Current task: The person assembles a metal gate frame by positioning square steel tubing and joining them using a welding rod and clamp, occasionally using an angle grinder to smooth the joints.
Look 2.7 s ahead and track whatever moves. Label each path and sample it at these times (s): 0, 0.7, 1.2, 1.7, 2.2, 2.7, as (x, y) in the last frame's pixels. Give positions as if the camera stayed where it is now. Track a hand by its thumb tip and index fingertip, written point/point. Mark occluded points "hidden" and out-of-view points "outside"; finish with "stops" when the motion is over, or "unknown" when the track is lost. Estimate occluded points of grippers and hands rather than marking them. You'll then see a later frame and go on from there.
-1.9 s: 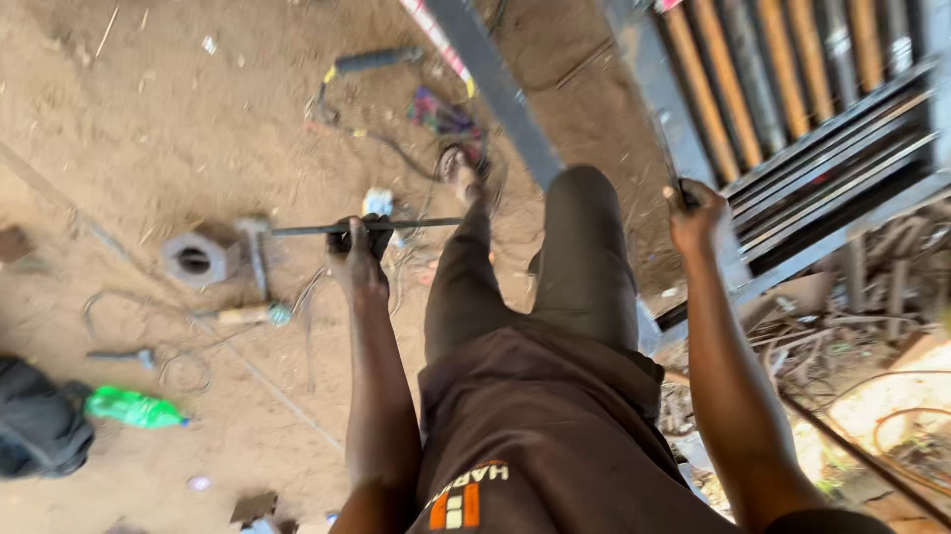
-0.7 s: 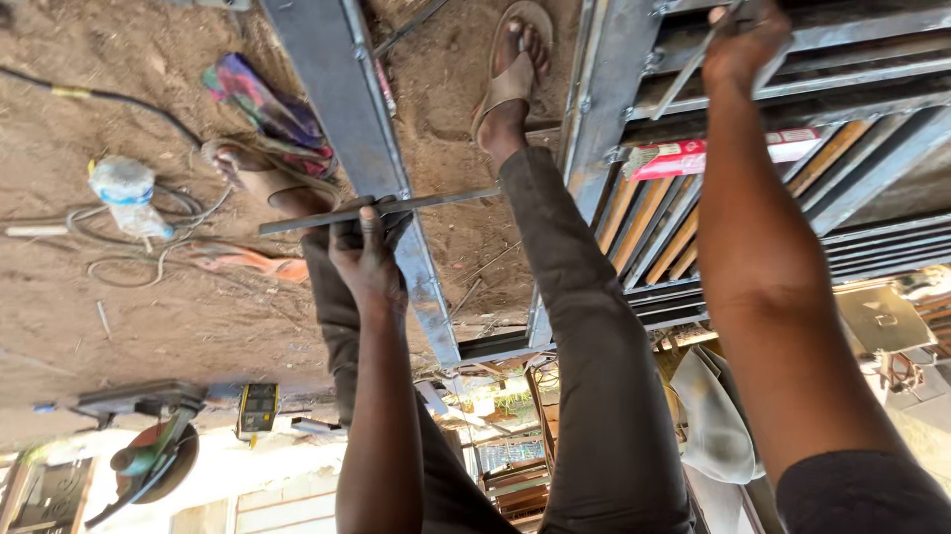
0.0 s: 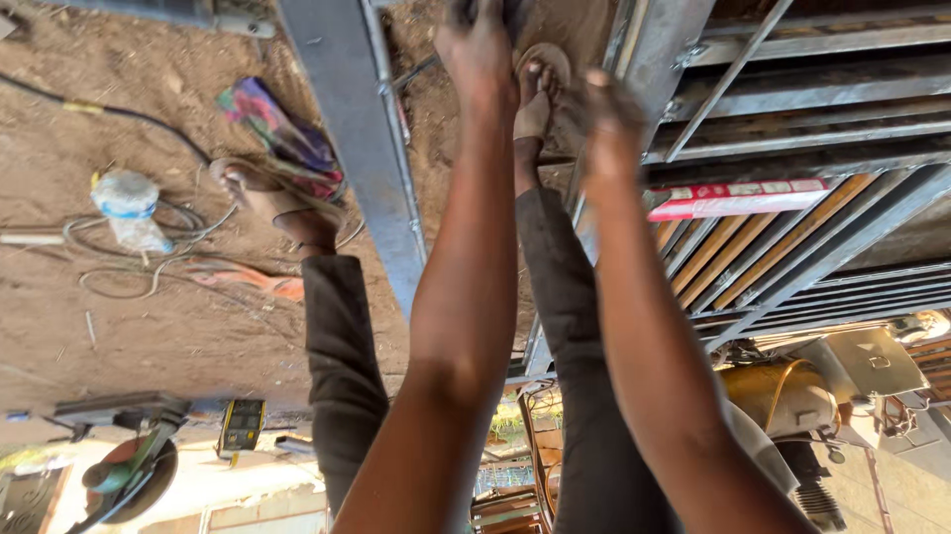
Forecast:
right hand: (601, 78)/(604, 69) outside outside outside outside outside

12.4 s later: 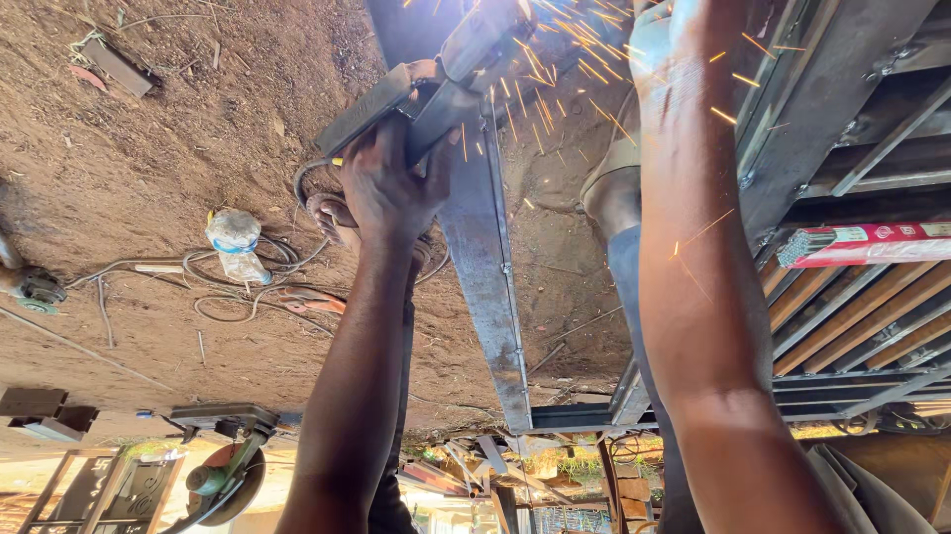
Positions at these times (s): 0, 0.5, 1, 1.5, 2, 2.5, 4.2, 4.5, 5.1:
welding electrode holder: (435, 110) (438, 107) (422, 126) (446, 105) (508, 122) (658, 89) (909, 124) (790, 88) (748, 41)
left hand: (454, 134)/(412, 134) (451, 133)/(411, 133) (442, 149)/(401, 160) (472, 138)/(412, 112) (530, 145)/(484, 105) (656, 132)/(612, 108) outside outside outside

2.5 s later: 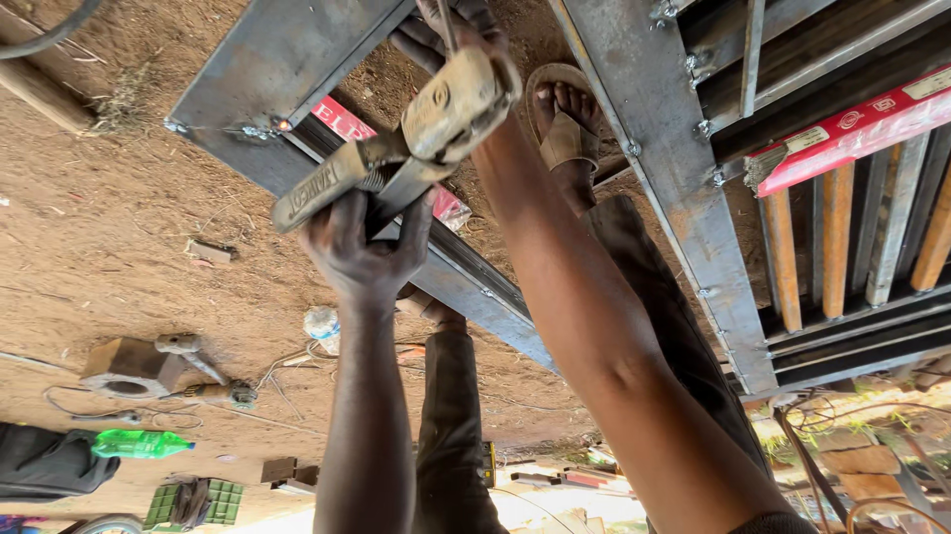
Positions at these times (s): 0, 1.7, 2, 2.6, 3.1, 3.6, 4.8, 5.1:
welding electrode holder: (412, 166) (688, 62) (559, 88) (520, 63) (523, 55) (524, 52) (507, 56) (516, 53)
left hand: (429, 194)/(382, 197) outside outside outside outside outside outside (420, 6)/outside
right hand: (483, 26)/outside (601, 102)/(750, 30) (514, 100)/(578, 46) (490, 83)/(547, 23) (494, 71)/(549, 22) (490, 75)/(553, 9) (470, 87)/(539, 29) (474, 74)/(550, 21)

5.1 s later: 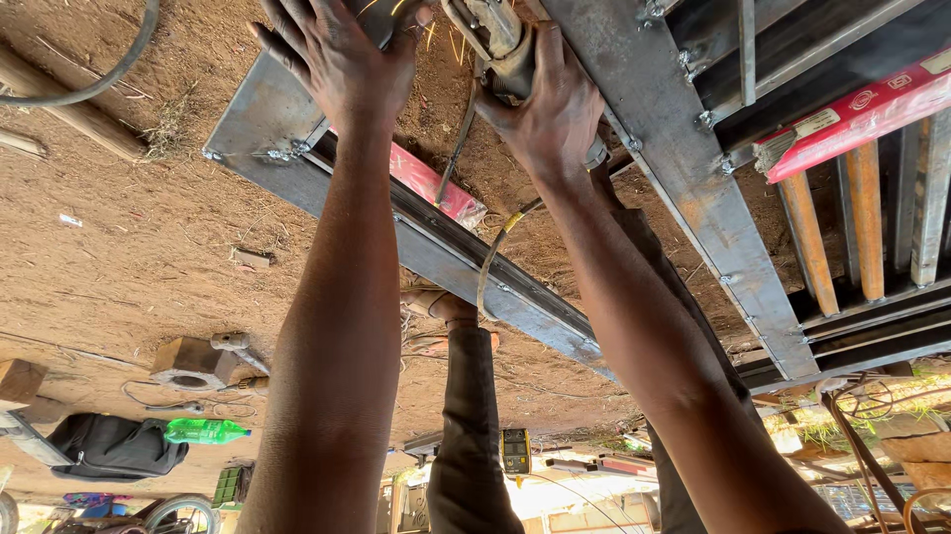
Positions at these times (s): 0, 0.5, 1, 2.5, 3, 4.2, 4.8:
left hand: (419, 23)/outside (421, 18)/outside (425, 13)/outside (422, 17)/outside (422, 18)/outside (395, 9)/outside outside/(355, 13)
right hand: (471, 85)/(538, 30) (481, 86)/(538, 39) (481, 77)/(531, 36) (468, 78)/(526, 31) (472, 74)/(532, 32) (465, 87)/(522, 31) (472, 62)/(522, 34)

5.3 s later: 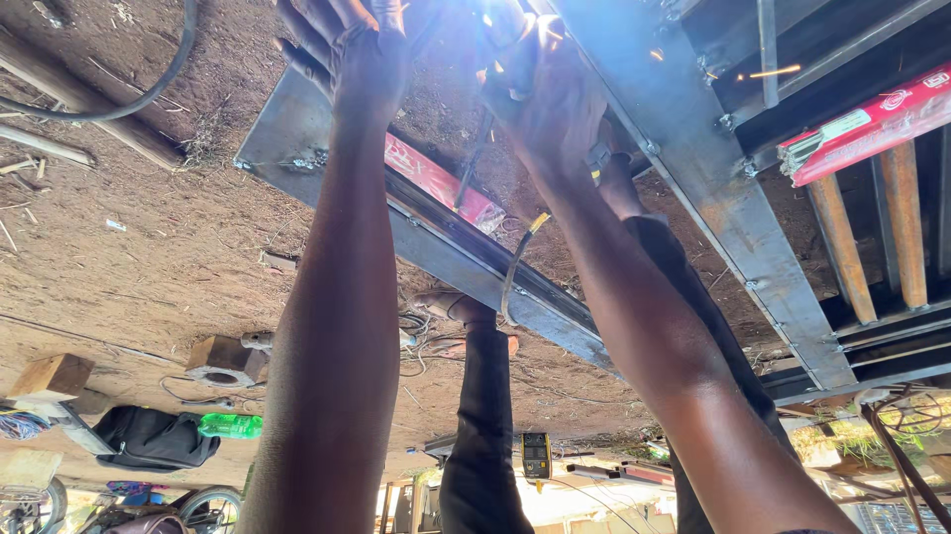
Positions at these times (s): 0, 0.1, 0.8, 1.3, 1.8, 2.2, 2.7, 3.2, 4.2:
welding electrode holder: (513, 53) (513, 54) (504, 89) (458, 166) (432, 174) (429, 161) (432, 163) (424, 163) (449, 148)
left hand: outside outside (371, 4)/(367, 5) (435, 224)/(413, 190) (441, 235)/(411, 210) (436, 229)/(421, 205) (439, 226)/(428, 204) (436, 226)/(421, 202) (454, 225)/(433, 189)
right hand: (482, 73)/(543, 23) (483, 72)/(538, 28) (488, 125)/(529, 63) (454, 192)/(477, 137) (416, 211)/(429, 151) (416, 200)/(445, 135) (417, 201)/(439, 138) (413, 201)/(429, 141) (429, 189)/(469, 131)

